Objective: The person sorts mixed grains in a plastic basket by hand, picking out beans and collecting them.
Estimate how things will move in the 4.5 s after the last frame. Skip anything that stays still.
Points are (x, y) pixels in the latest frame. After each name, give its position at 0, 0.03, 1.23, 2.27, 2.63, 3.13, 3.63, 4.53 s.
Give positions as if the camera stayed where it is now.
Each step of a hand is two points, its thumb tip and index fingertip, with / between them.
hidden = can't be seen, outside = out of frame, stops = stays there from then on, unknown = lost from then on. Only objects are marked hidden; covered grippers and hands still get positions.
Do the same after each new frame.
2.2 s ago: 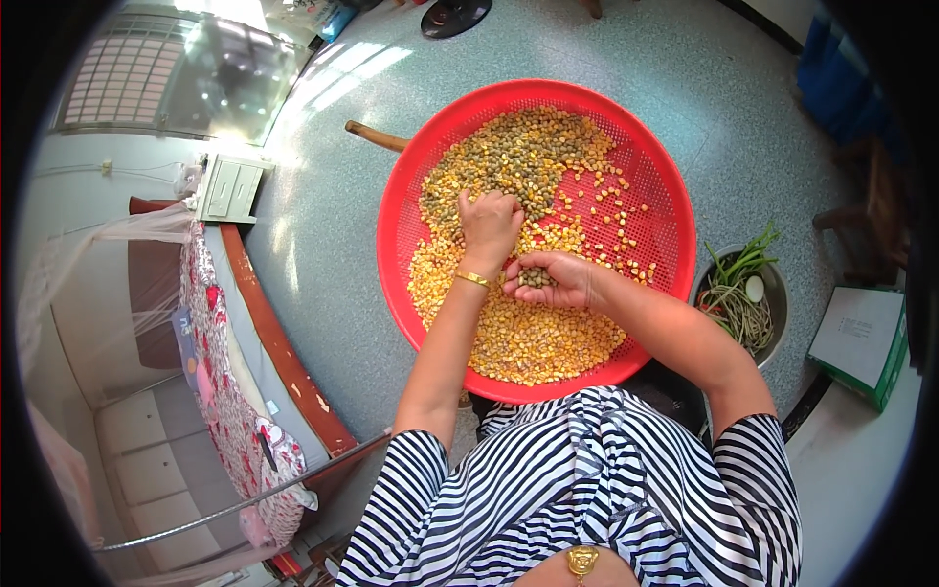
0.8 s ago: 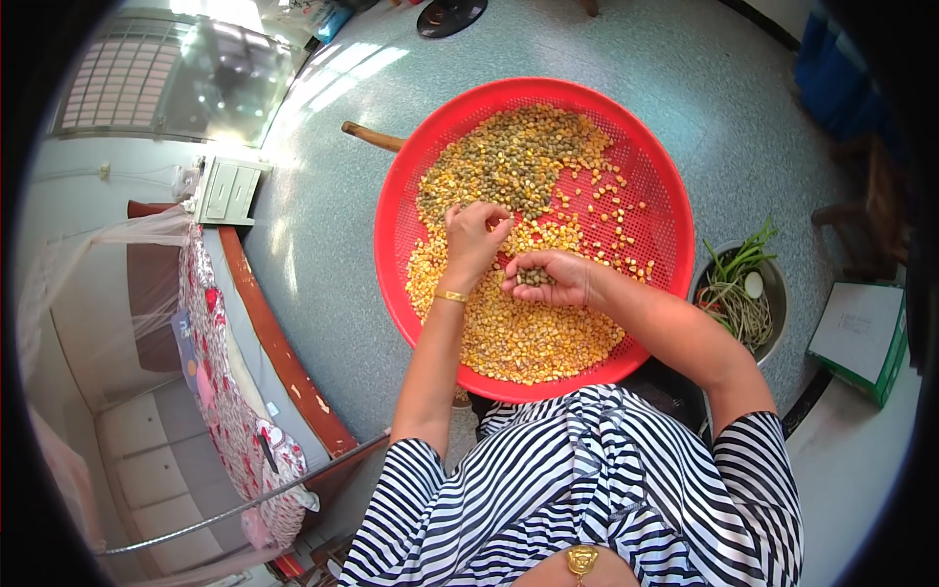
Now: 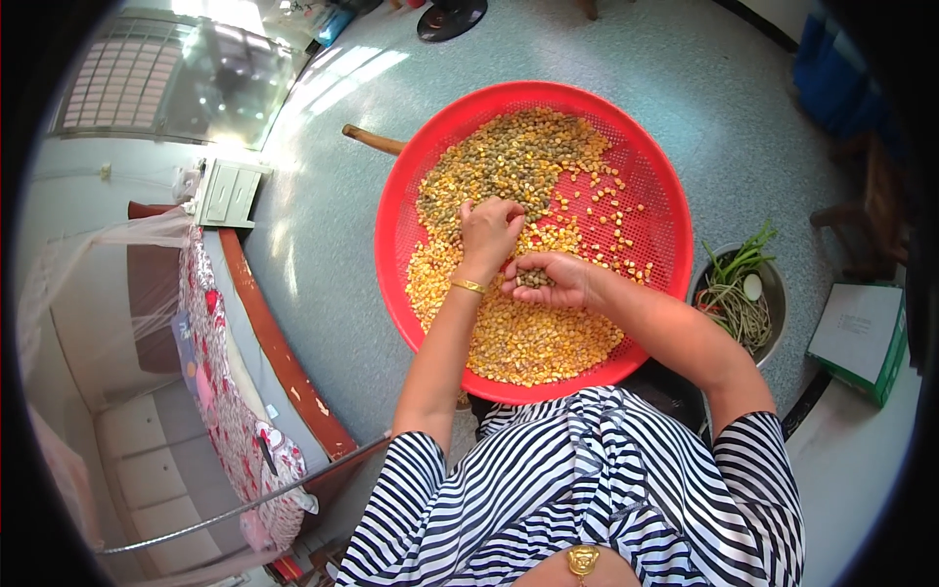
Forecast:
handful of greenish-brown beans: (533, 277) (533, 277) (533, 276) (538, 259) (532, 278) (523, 303) (398, 378) hidden
left hand: (521, 216)/(519, 215) (522, 216)/(520, 214) (521, 217)/(516, 216) (458, 259)/(470, 244) (515, 258)/(532, 245) (513, 279)/(522, 274) (382, 367)/(378, 364) (376, 351)/(364, 349)
right hand: (519, 260)/(511, 273) (519, 261)/(510, 273) (519, 259)/(510, 273) (529, 234)/(512, 245) (509, 281)/(501, 287) (509, 286)/(505, 280) (533, 252)/(522, 231) (524, 290)/(505, 273)

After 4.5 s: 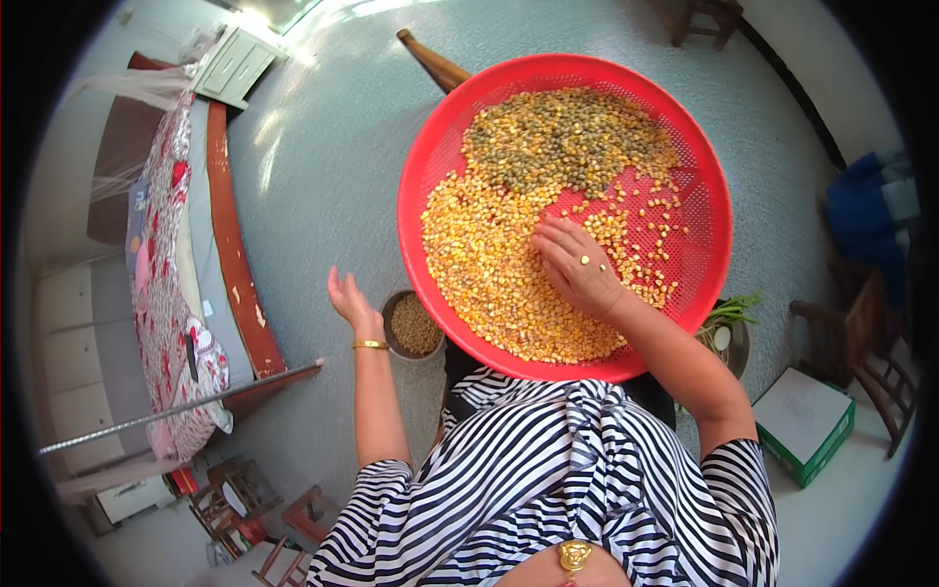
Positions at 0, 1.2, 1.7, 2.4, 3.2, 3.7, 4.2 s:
left hand: (349, 275)/(334, 269) (534, 240)/(535, 231) (527, 238)/(526, 230) (580, 202)/(582, 195) (556, 177)/(555, 173) (561, 190)/(558, 183) (561, 214)/(560, 208)
right hand: (548, 264)/(536, 239) (534, 272)/(524, 253) (551, 247)/(546, 226) (541, 260)/(540, 248) (540, 259)/(543, 253) (540, 257)/(543, 252) (570, 206)/(542, 218)

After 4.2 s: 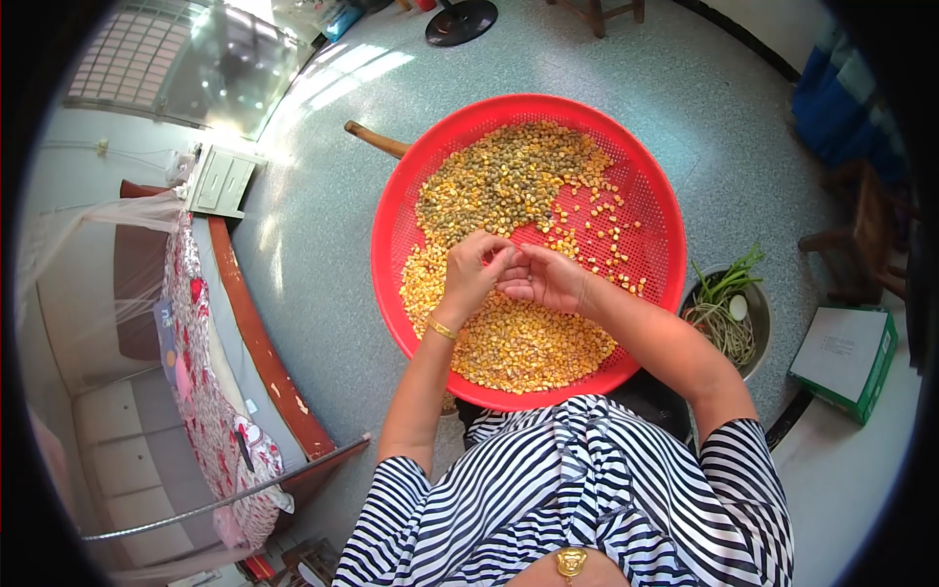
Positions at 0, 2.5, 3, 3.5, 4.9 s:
right hand: (523, 242)/(500, 261) (511, 260)/(495, 272) (506, 270)/(490, 281) (510, 284)/(499, 298) (487, 238)/(477, 249)

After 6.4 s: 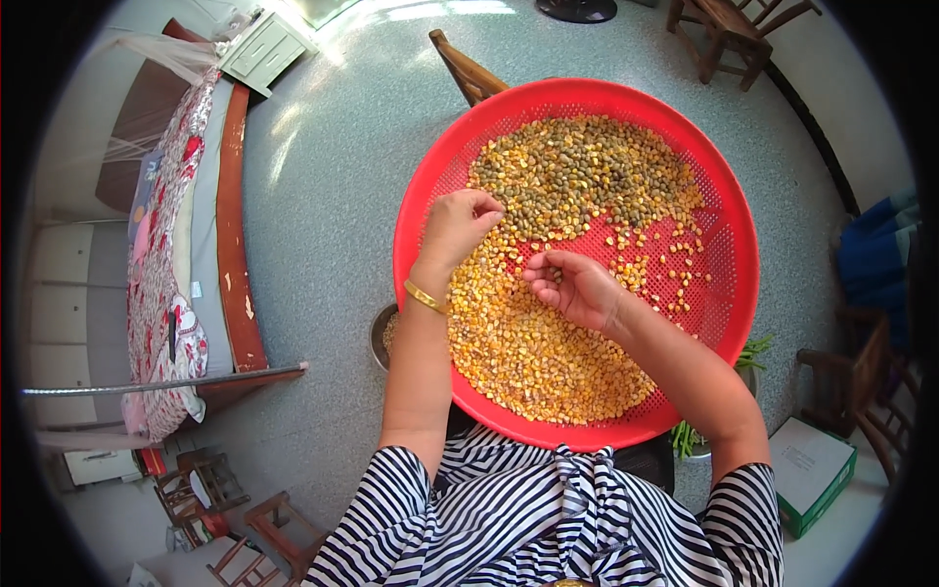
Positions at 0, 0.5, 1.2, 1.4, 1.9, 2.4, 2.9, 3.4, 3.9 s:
left hand: (499, 216)/(496, 213) (508, 220)/(502, 219) (501, 230)/(499, 221) (501, 233)/(500, 227) (527, 235)/(525, 230) (519, 244)/(518, 234) (519, 234)/(517, 226) (512, 221)/(511, 212) (516, 222)/(515, 216)

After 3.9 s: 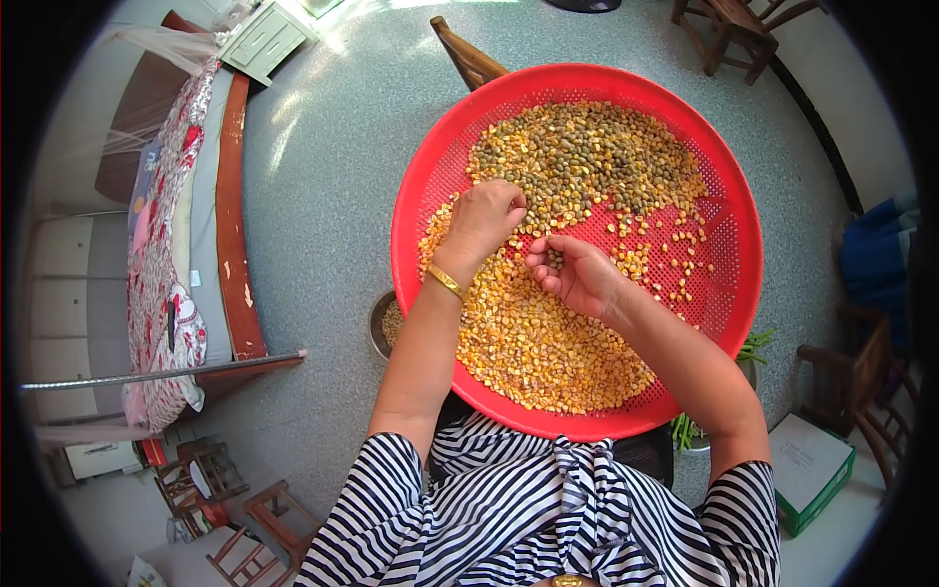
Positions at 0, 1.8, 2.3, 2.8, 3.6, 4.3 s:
left hand: (518, 211)/(517, 205) (517, 218)/(512, 210) (518, 220)/(513, 211) (528, 214)/(525, 208) (523, 214)/(522, 210) (537, 220)/(534, 211)

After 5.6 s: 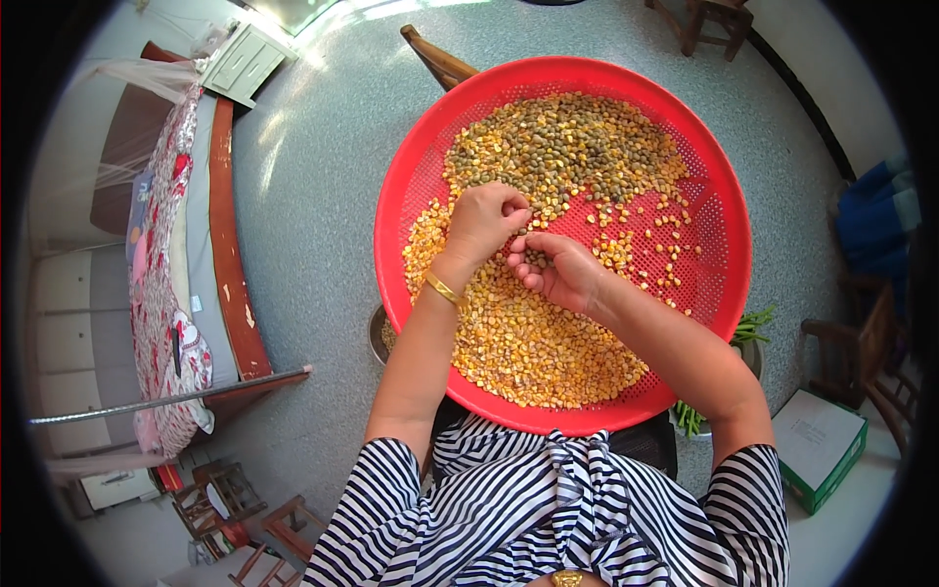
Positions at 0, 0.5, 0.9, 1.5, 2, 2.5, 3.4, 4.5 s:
left hand: (525, 214)/(521, 206) (521, 221)/(522, 216) (516, 230)/(515, 222) (517, 246)/(519, 238) (509, 213)/(505, 206) (509, 207)/(507, 199) (510, 219)/(509, 212) (506, 215)/(501, 210)

